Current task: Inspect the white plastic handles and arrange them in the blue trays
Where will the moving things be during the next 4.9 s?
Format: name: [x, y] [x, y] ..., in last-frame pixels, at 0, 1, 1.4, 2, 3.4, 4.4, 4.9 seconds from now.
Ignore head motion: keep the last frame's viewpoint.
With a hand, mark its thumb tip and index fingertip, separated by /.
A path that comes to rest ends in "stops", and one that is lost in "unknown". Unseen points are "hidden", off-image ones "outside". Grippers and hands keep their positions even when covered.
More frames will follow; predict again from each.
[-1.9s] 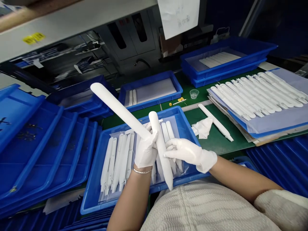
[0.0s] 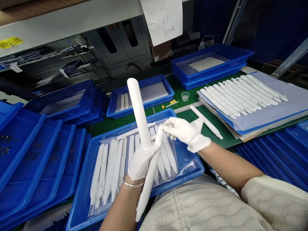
white plastic handle: [140, 116] [147, 119] [147, 119] [147, 120] [148, 121] stops
white plastic handle: [151, 172] [156, 175] stops
left hand: [161, 141]/[160, 135] [169, 145]/[166, 140] [168, 147]/[165, 140] [168, 147]/[165, 139] [167, 148]/[165, 141] stops
right hand: [162, 127]/[163, 129] [165, 134]/[170, 135] [166, 135]/[171, 135] [166, 134]/[170, 135] [167, 134]/[172, 136] [168, 134]/[172, 136] [168, 132]/[174, 134]

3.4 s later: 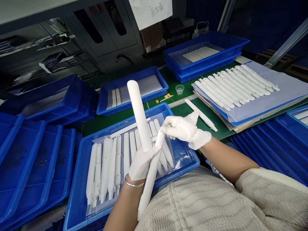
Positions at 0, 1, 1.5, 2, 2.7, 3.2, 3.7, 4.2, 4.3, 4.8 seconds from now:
white plastic handle: [140, 117] [140, 118] [142, 119] [140, 117] [140, 119] [138, 119] [138, 119] [133, 118] stops
crumpled white cloth: [192, 118] [192, 118] [192, 118] [192, 118] [192, 118] [192, 118] [187, 121] [185, 124] [185, 125] [183, 127]
left hand: [161, 144]/[160, 137] [161, 144]/[160, 138] [161, 146]/[161, 138] [162, 145]/[161, 137] [159, 145]/[161, 137] [157, 142]/[157, 135] stops
right hand: [161, 130]/[166, 131] [162, 130]/[166, 132] [162, 128]/[168, 130] [158, 126]/[167, 131] [158, 123]/[167, 131] [191, 105]/[192, 109] [192, 114]/[197, 115] unknown

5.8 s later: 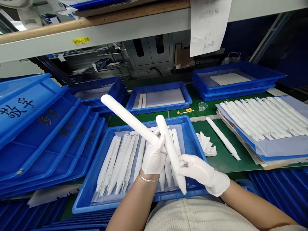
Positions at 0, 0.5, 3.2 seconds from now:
white plastic handle: [131, 121] [133, 121] [143, 116]
white plastic handle: [171, 154] [172, 155] [179, 156]
left hand: [165, 134]/[162, 128] [166, 135]/[165, 129] [165, 125]/[170, 132]
right hand: [176, 171]/[175, 171] [177, 173]/[177, 172] [182, 176]/[183, 172]

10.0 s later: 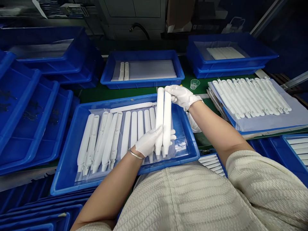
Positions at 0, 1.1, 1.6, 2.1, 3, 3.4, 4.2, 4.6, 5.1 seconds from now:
white plastic handle: [159, 122] [162, 115] [171, 128] [161, 115] [161, 116] [164, 118] [159, 112] [162, 117] [167, 122]
white plastic handle: [167, 122] [171, 118] [179, 132] [171, 119] [173, 121] [174, 121] [178, 117] [173, 121] [171, 123]
left hand: [165, 126]/[170, 127] [178, 148]/[179, 132] [181, 164]/[183, 158] [177, 154]/[177, 151] [178, 158]/[179, 156] [178, 161]/[181, 156] [172, 126]/[165, 126] [173, 128]/[173, 127] [178, 132]/[176, 126]
right hand: [163, 88]/[170, 92] [167, 89]/[167, 82] [165, 103]/[169, 109] [194, 77]/[188, 77] [186, 93]/[170, 105] [169, 115]/[168, 119] [179, 102]/[174, 105] [171, 107]/[171, 114] [167, 113]/[168, 117]

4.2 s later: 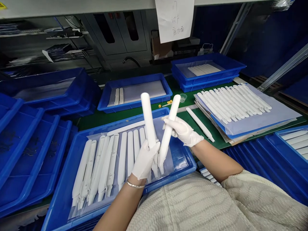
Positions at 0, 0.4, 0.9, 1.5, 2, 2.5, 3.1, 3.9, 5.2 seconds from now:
white plastic handle: [150, 130] [153, 134] [159, 137] [159, 139] [161, 142] [160, 140] [164, 145] [164, 139] [158, 131]
white plastic handle: [168, 132] [164, 136] [163, 138] [164, 140] [166, 143] [164, 142] [169, 147] [170, 139] [164, 134]
left hand: [162, 141]/[158, 142] [164, 142]/[165, 141] [168, 146]/[169, 140] [171, 155]/[168, 148] [170, 158]/[171, 150] [170, 154]/[169, 148] [173, 161]/[173, 154] [157, 141]/[174, 145] [172, 146]/[165, 145]
right hand: [164, 119]/[163, 122] [158, 125]/[160, 130] [156, 130]/[159, 133] [156, 124]/[161, 129] [173, 102]/[171, 112] [158, 133]/[160, 127] [173, 99]/[173, 111] [160, 118]/[158, 125] [153, 126]/[160, 129]

